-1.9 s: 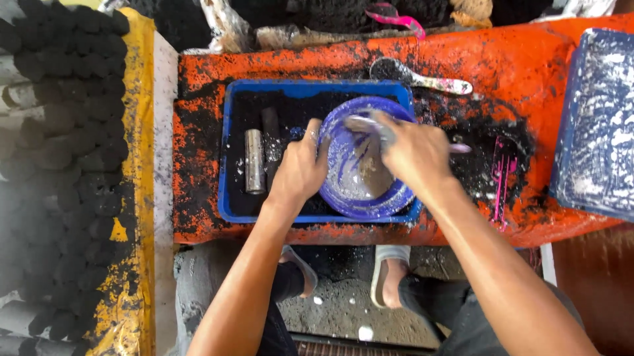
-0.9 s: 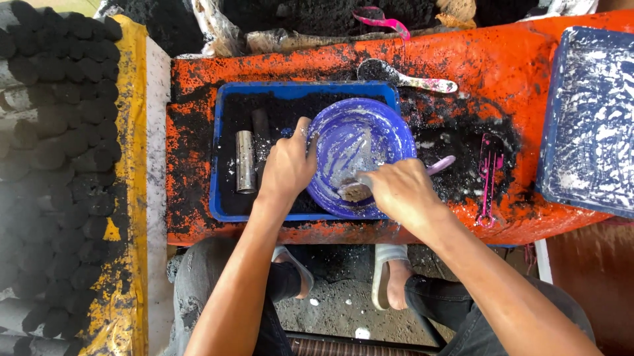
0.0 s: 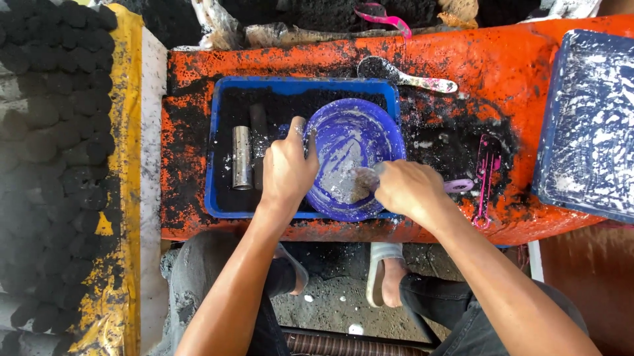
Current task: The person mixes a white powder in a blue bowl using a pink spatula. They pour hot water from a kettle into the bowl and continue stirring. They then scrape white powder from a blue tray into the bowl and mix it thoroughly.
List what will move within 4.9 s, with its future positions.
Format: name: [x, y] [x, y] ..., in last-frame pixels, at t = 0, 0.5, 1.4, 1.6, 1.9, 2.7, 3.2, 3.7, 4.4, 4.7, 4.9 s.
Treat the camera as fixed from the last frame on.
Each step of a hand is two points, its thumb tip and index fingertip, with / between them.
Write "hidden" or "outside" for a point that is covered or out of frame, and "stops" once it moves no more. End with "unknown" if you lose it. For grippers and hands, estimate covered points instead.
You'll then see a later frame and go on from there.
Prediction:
pink plastic spatula: [408, 182] [425, 151] [413, 154] [408, 159] [400, 173] [384, 163] [379, 176] [376, 193] [413, 178] [416, 172] [421, 169]
left hand: [311, 136]/[305, 126] [320, 137]/[318, 121] [315, 136]/[314, 119] [315, 137]/[312, 121] [314, 137]/[312, 121] [317, 138]/[314, 120] [314, 137]/[314, 121] [317, 138]/[316, 119] [324, 136]/[323, 117] [313, 137]/[313, 116] [305, 137]/[306, 117]
right hand: [388, 188]/[385, 187] [400, 169]/[402, 157] [386, 184]/[389, 178] [387, 174]/[386, 164] [379, 184]/[377, 179] [370, 174]/[362, 165] [371, 191]/[366, 185] [359, 204]/[360, 197] [393, 184]/[400, 191] [396, 182]/[403, 188] [391, 175]/[400, 175]

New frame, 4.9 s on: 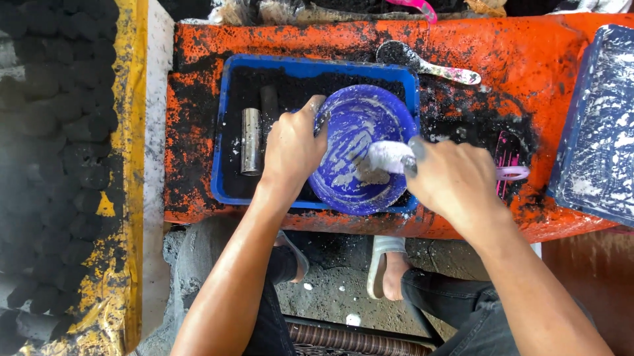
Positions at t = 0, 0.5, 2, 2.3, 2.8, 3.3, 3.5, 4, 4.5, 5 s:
pink plastic spatula: [444, 164] [433, 153] [411, 182] [434, 163] [446, 153] [426, 145] [421, 145] stops
round blue bowl: [363, 149] [368, 145] [364, 136] stops
right hand: [411, 169]/[419, 169] [411, 160]/[402, 147] [394, 187]/[374, 162] [422, 167]/[410, 149] [427, 156]/[420, 135] [395, 144]/[400, 123] [385, 150]/[394, 131] [375, 156]/[392, 135] [378, 154]/[392, 124] [398, 146]/[397, 132]

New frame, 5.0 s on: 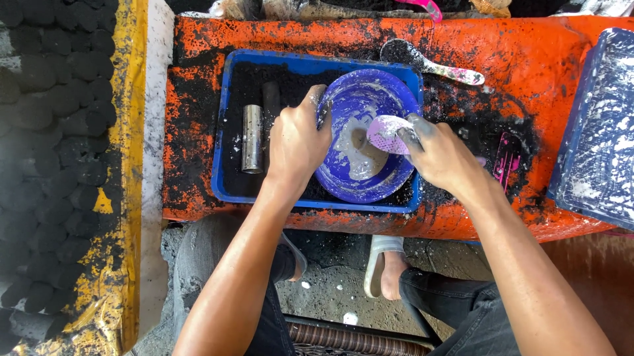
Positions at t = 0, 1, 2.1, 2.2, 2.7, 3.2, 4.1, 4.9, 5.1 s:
pink plastic spatula: [424, 145] [430, 149] [428, 142] [425, 136] [414, 157] [434, 156] [432, 151] [432, 153] [417, 143]
right hand: [403, 146]/[401, 132] [394, 130]/[412, 149] [387, 149]/[404, 127] [392, 148]/[392, 125] [385, 166]/[385, 144] [388, 143]/[403, 136] [371, 151]/[399, 139] [372, 150]/[397, 131] [386, 148]/[393, 130]

